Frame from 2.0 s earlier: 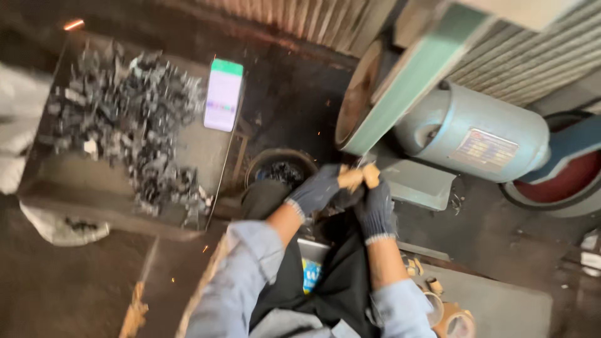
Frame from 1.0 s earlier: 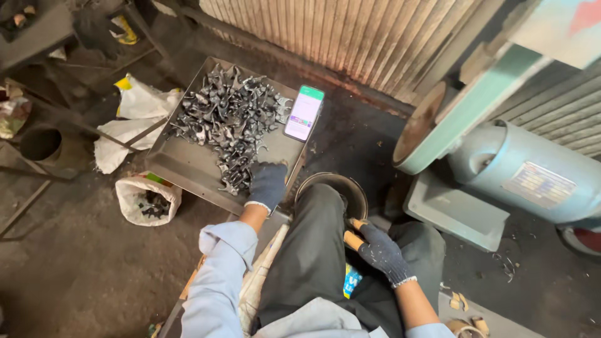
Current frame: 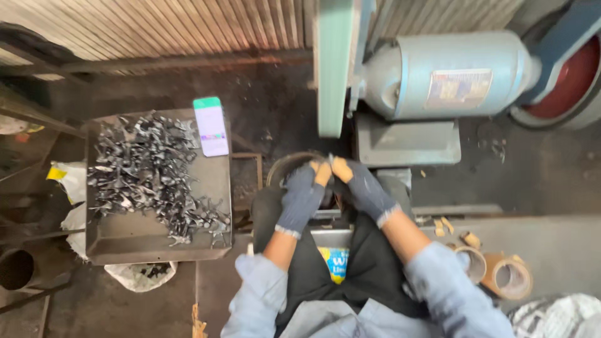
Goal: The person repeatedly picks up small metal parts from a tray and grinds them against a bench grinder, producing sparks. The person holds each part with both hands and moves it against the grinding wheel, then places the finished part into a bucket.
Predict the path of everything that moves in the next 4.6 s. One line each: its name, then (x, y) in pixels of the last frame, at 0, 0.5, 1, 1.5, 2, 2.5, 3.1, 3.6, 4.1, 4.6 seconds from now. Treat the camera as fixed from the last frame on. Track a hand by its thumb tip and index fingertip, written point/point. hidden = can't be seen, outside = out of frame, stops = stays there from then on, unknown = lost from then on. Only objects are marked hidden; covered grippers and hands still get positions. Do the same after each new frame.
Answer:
small forked metal part: (331, 160) (338, 145) (350, 141) (341, 158) (332, 146) (337, 151) (344, 144) (343, 167) (333, 146) (338, 180)
left hand: (327, 167)/(326, 174) (331, 147)/(334, 145) (347, 147)/(352, 145) (341, 171)/(339, 162) (337, 156)/(335, 154) (336, 158)/(335, 153) (344, 148)/(344, 146) (340, 184)/(339, 161) (335, 158)/(341, 154) (349, 197)/(340, 167)
right hand: (334, 163)/(324, 166) (344, 150)/(340, 151) (354, 142)/(350, 141) (340, 161)/(345, 150) (337, 147)/(338, 151) (341, 151)/(334, 149) (349, 148)/(342, 147) (339, 179)/(341, 167) (327, 164)/(327, 161) (343, 179)/(329, 178)

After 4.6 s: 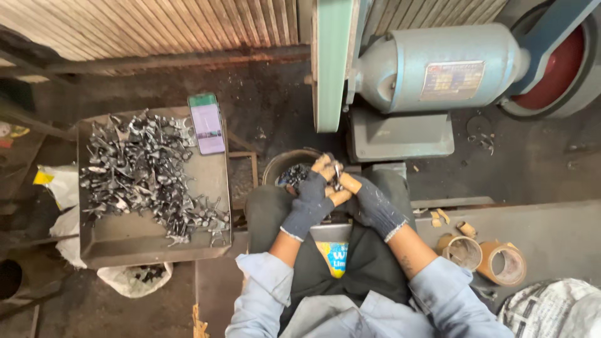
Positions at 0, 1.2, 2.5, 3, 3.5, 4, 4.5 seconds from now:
small forked metal part: (336, 175) (327, 139) hidden hidden hidden hidden hidden
small forked metal part: hidden hidden hidden hidden (336, 177) (329, 143) (334, 138)
left hand: (347, 191)/(338, 161) (338, 162)/(338, 156) (218, 154)/(212, 155) (215, 181)/(214, 174) (327, 200)/(314, 182) (328, 150)/(322, 157) (330, 143)/(334, 141)
right hand: (341, 173)/(326, 173) (328, 146)/(322, 148) (312, 197)/(314, 179) (311, 221)/(308, 202) (339, 176)/(330, 174) (333, 152)/(323, 154) (342, 141)/(339, 140)

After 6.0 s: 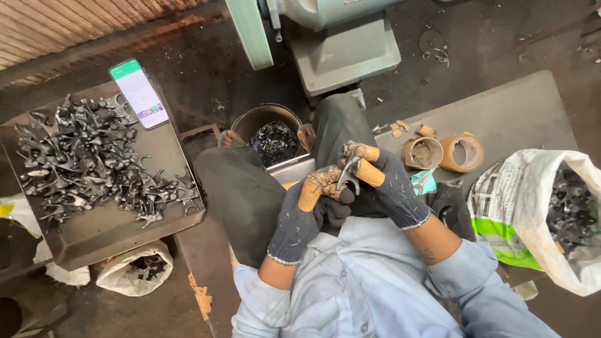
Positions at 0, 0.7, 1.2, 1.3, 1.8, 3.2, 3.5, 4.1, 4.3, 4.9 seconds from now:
small forked metal part: (348, 173) (309, 162) hidden hidden hidden hidden hidden hidden hidden hidden
small forked metal part: hidden hidden (419, 163) (377, 164) (334, 178) (336, 188) (330, 192) hidden hidden hidden
left hand: (312, 180)/(337, 174) (306, 165)/(309, 162) (359, 204)/(340, 174) (369, 204)/(341, 175) (303, 193)/(283, 152) (243, 201)/(265, 147) (238, 229)/(260, 159) (312, 165)/(309, 150) (305, 164)/(305, 149) (260, 217)/(240, 197)
right hand: (355, 163)/(346, 157) (522, 180)/(518, 168) (449, 157)/(433, 149) (403, 157)/(389, 151) (350, 178)/(340, 163) (346, 207)/(348, 176) (339, 216)/(341, 179) (483, 207)/(489, 198) (415, 185)/(426, 159) (271, 237)/(216, 174)

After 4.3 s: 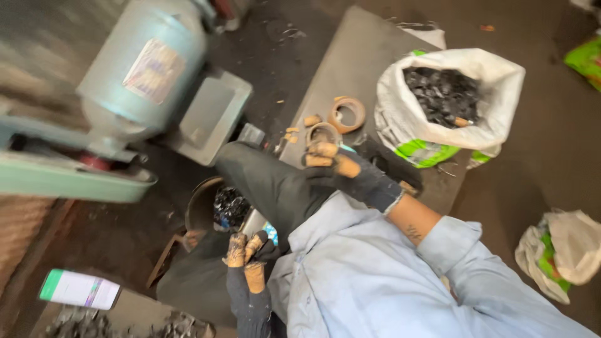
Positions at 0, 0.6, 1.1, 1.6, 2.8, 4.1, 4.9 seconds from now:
left hand: (239, 228)/(231, 215) (235, 302)/(210, 301) (180, 330)/outside (155, 304)/(150, 306) (176, 318)/(175, 314) (174, 309)/(171, 304) (176, 307)/(165, 310)
right hand: (320, 177)/(312, 151) outside outside (199, 251)/(195, 252) (230, 239)/(237, 241) (229, 241)/(238, 241) (225, 242)/(233, 244)

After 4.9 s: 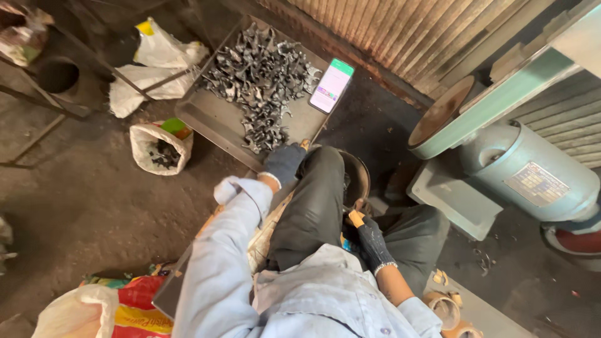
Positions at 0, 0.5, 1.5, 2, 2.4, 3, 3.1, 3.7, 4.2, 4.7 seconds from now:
small forked metal part: hidden hidden (398, 181) (411, 168) (418, 169) (401, 161) (402, 164) (409, 173) (410, 171) (404, 184)
left hand: (303, 162)/(300, 152) (311, 158)/(301, 146) (391, 188)/(380, 189) (405, 170)/(405, 170) (415, 177)/(415, 178) (398, 170)/(396, 168) (399, 171)/(396, 169) (403, 176)/(401, 172) (407, 171)/(403, 171) (393, 197)/(407, 178)
right hand: (353, 211)/(345, 215) (352, 196)/(349, 202) (402, 191)/(393, 181) (411, 174)/(407, 174) (424, 178)/(420, 175) (405, 164)/(401, 164) (407, 166)/(403, 166) (414, 175)/(407, 171) (415, 174)/(408, 171) (400, 191)/(402, 186)

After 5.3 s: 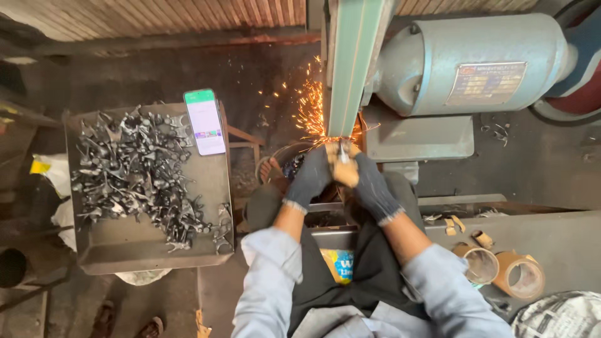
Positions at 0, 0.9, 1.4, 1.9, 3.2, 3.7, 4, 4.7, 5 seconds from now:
small forked metal part: (224, 214) (224, 214) (224, 214) (224, 214) (307, 167) (334, 149) (333, 138) (351, 137) (347, 134)
left hand: (342, 159)/(349, 149) (340, 150)/(346, 150) (348, 186)/(340, 155) (350, 157)/(349, 161) (327, 181)/(323, 177) (333, 156)/(329, 158) (336, 146)/(328, 151) (353, 143)/(352, 142) (354, 136)/(356, 136)
right hand: (339, 156)/(333, 149) (335, 156)/(332, 149) (342, 164)/(333, 161) (348, 142)/(340, 148) (328, 168)/(318, 165) (340, 153)/(329, 154) (339, 134)/(324, 140) (361, 139)/(352, 138) (360, 135)/(355, 134)

